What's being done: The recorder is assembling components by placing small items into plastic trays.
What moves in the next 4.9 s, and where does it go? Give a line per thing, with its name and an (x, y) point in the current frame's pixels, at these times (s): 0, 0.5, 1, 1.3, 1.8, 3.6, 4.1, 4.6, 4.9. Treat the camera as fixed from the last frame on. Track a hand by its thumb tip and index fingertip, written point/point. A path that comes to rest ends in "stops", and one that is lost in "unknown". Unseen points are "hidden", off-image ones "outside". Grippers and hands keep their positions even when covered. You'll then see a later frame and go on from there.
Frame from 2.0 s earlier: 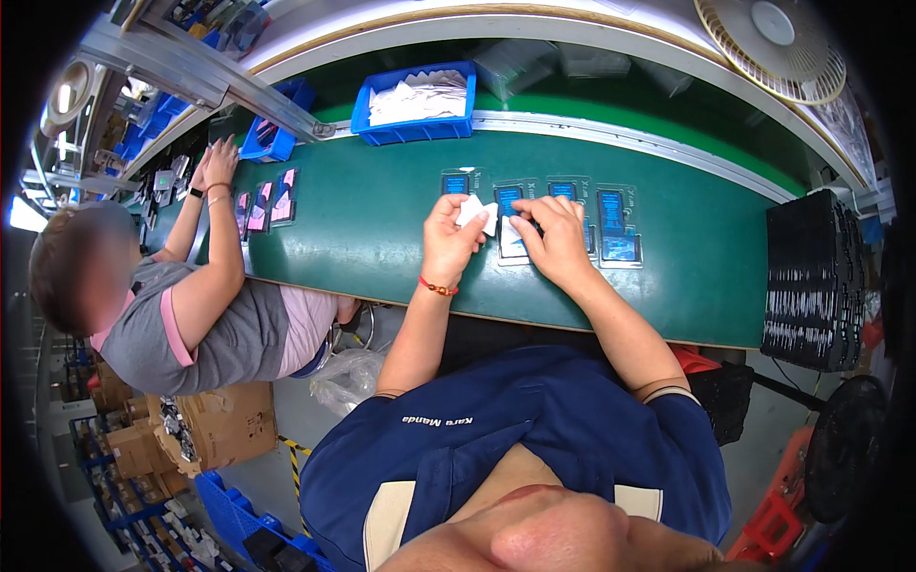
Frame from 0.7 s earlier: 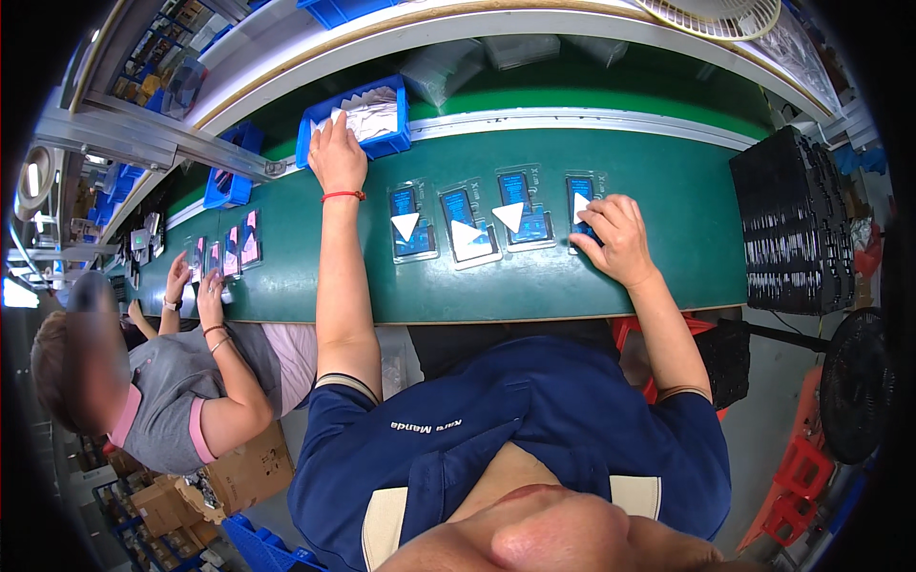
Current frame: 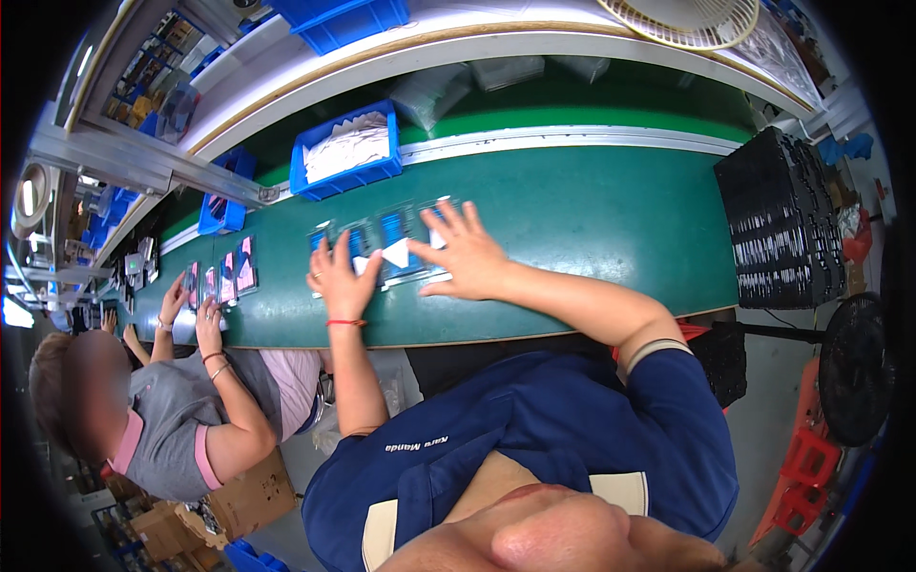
clear tray with blue battery: (323, 250) (268, 286) (268, 278) stops
clear tray with blue battery: (359, 252) (286, 276) (296, 280) stops
clear tray with blue battery: (401, 245) (326, 262) stops
clear tray with blue battery: (438, 236) (364, 260) stops
black plastic tray: (804, 214) (804, 214) (815, 211) (863, 249) (710, 382) hidden hidden hidden hidden
left hand: (378, 258)/(343, 235) (319, 256)/(297, 239) (545, 273)/(555, 253) (548, 269)/(560, 249) (544, 269)/(557, 250) (569, 250)/(571, 240) (562, 245)/(563, 234) (558, 241)/(559, 232) unknown
right hand: (426, 294)/(408, 243) (480, 224)/(477, 184) (796, 242)/(803, 227) (834, 290)/(845, 284) (696, 345)/(696, 350) (595, 87)/(590, 63) (575, 90)/(608, 76) (595, 98)/(619, 77) (596, 101)/(624, 78)

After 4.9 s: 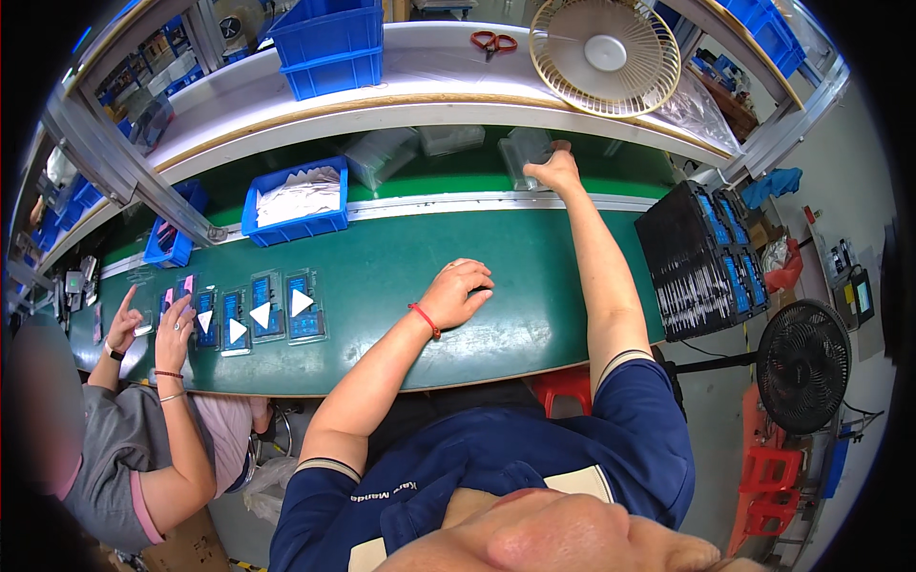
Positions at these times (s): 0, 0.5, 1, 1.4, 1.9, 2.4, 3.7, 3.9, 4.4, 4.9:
stack of clear plastic trays: (531, 157) (508, 154) (521, 163) stops
clear plastic tray: hidden hidden (489, 265) (559, 276) stops
clear plastic tray: hidden hidden hidden (490, 278) (519, 280) stops
clear plastic tray: hidden (491, 164) (477, 265) (483, 278) (471, 276) (426, 290) stops
right hand: (526, 169)/(554, 147) (495, 182)/(523, 142) (498, 286)/(515, 245) (492, 296)/(517, 251) (468, 293)/(490, 253) (497, 283)/(523, 255) (734, 235)/(750, 255) (735, 241)/(752, 252) (704, 252)/(732, 260) (709, 189)/(722, 201)

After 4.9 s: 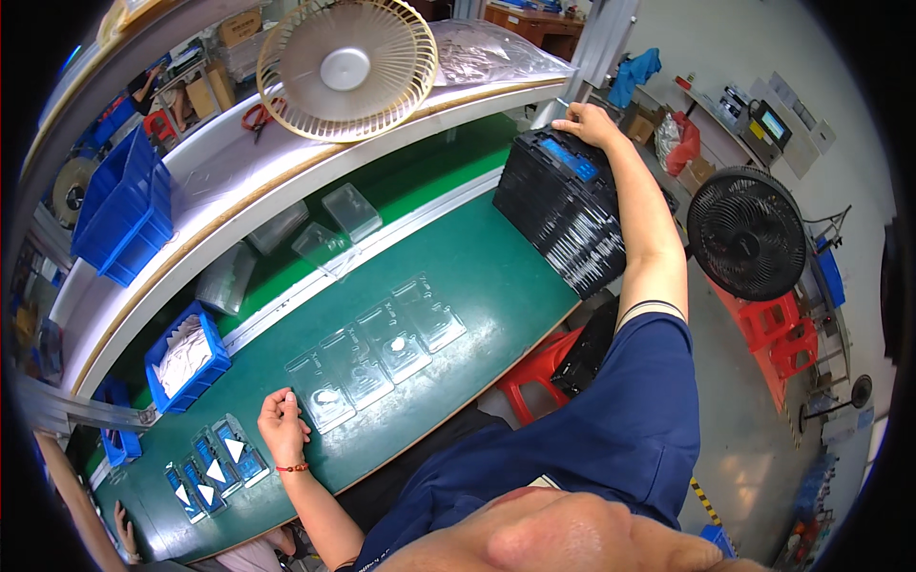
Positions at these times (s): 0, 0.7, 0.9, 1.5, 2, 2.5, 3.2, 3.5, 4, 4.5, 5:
blue L-shaped battery: hidden hidden hidden (390, 339) (303, 429) (303, 398) (288, 422) (277, 417) stops
blue L-shaped battery: hidden hidden hidden hidden (324, 406) (307, 427) (319, 418) (360, 366) (363, 359) (303, 404) (303, 404)
blue L-shaped battery: hidden hidden hidden hidden (313, 411) (297, 434) (307, 428) (329, 408) (344, 400) (408, 331) (336, 380)
blue L-shaped battery: hidden hidden hidden hidden (296, 423) (277, 447) (287, 441) (315, 422) (324, 419) (336, 408) (405, 330)
left hand: (288, 393)/(290, 393) (290, 396)/(292, 396) (290, 395)/(292, 394) (399, 385)/(370, 347) (350, 419)/(334, 391) (312, 437)/(290, 413) (329, 437)/(303, 408) (352, 418)/(328, 391) (358, 417)/(335, 390) (365, 411)/(332, 381) (387, 402)/(347, 367)
right hand: (554, 123)/(575, 126) (523, 148)/(546, 143) (521, 147)/(546, 131) (367, 285)/(403, 280) (325, 392)/(318, 376) (319, 366)/(311, 342) (317, 394)/(304, 366) (348, 367)/(326, 341) (353, 368)/(340, 335) (398, 321)/(395, 291) (406, 324)/(405, 306)

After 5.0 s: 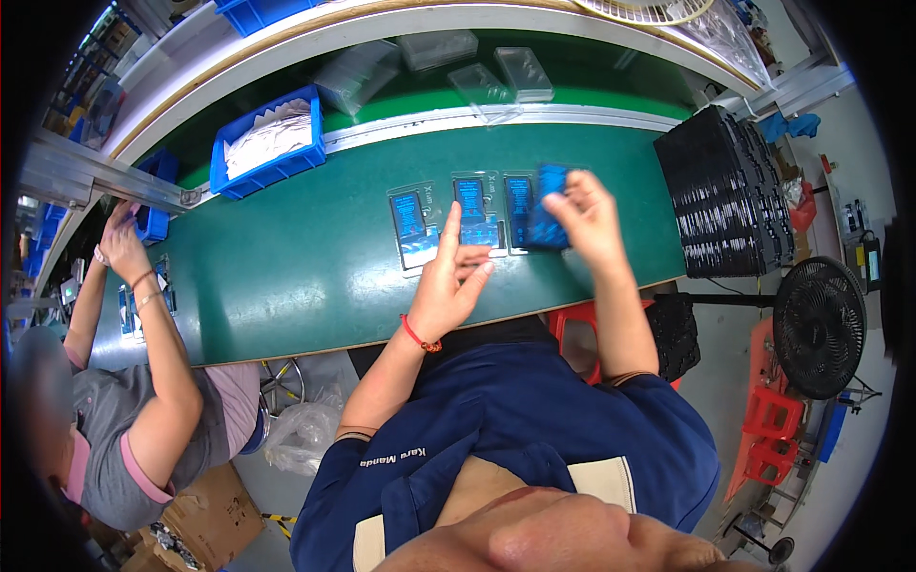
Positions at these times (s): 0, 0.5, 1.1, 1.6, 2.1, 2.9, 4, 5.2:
blue L-shaped battery: (550, 206) (542, 206) (485, 201) stops
bunch of white triangular picks: hidden hidden hidden (243, 134) (247, 127) (345, 226) (403, 239) hidden
left hand: (489, 267)/(468, 212) (469, 260)/(458, 219) (280, 161)/(265, 149) (240, 137)/(240, 136) (237, 135)/(236, 132) (343, 225)/(339, 215) (413, 241)/(404, 211) (295, 252)/(305, 204)
right hand: (547, 202)/(554, 185) (541, 201)/(557, 178) (489, 201)/(498, 179) (488, 201)/(498, 180) (487, 201)/(497, 180) (380, 202)/(377, 194) (442, 222)/(444, 209) (500, 218)/(508, 181)

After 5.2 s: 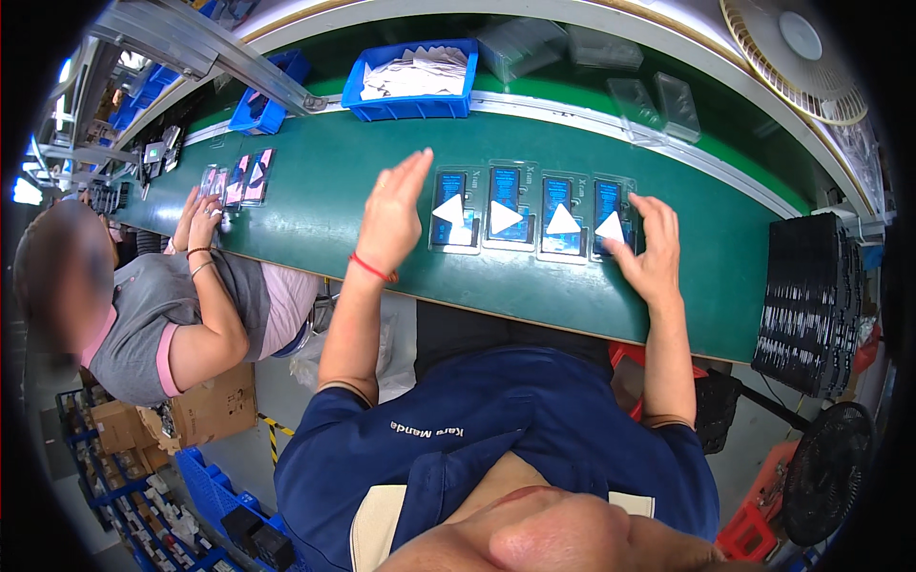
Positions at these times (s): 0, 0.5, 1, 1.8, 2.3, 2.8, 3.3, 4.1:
black plastic tray: (842, 303) (842, 303) (842, 303) (840, 301) (855, 379) (695, 424) (700, 419) (731, 422)
clear plastic tray: (613, 219) (607, 217) (415, 190) (374, 193) stops
clear plastic tray: (563, 219) (556, 217) (369, 197) (334, 193) stops
clear plastic tray: (510, 206) (510, 206) (335, 191) (303, 191) stops
clear plastic tray: (455, 210) (455, 210) (296, 207) (274, 192) stops
blue L-shaped battery: (507, 204) (507, 204) (333, 185) (302, 190) stops
blue L-shaped battery: (560, 217) (553, 214) (369, 194) (333, 192) stops
blue L-shaped battery: (608, 217) (602, 212) (411, 185) (371, 192) stops
white triangular pick: (563, 222) (553, 221) (367, 197) (332, 197) stops
white triangular pick: (610, 229) (597, 230) (403, 202) (369, 199) stops
left hand: (406, 192)/(432, 151) (449, 118)/(432, 85) (342, 181)/(320, 165) (561, 231)/(579, 211) (563, 223)/(580, 203) unknown
right hand: (612, 235)/(632, 203) (566, 282)/(565, 227) (385, 246)/(378, 196) (819, 321)/(833, 315) (823, 384)/(829, 396) (695, 384)/(697, 396) (685, 382)/(691, 387) (658, 111)/(692, 109)

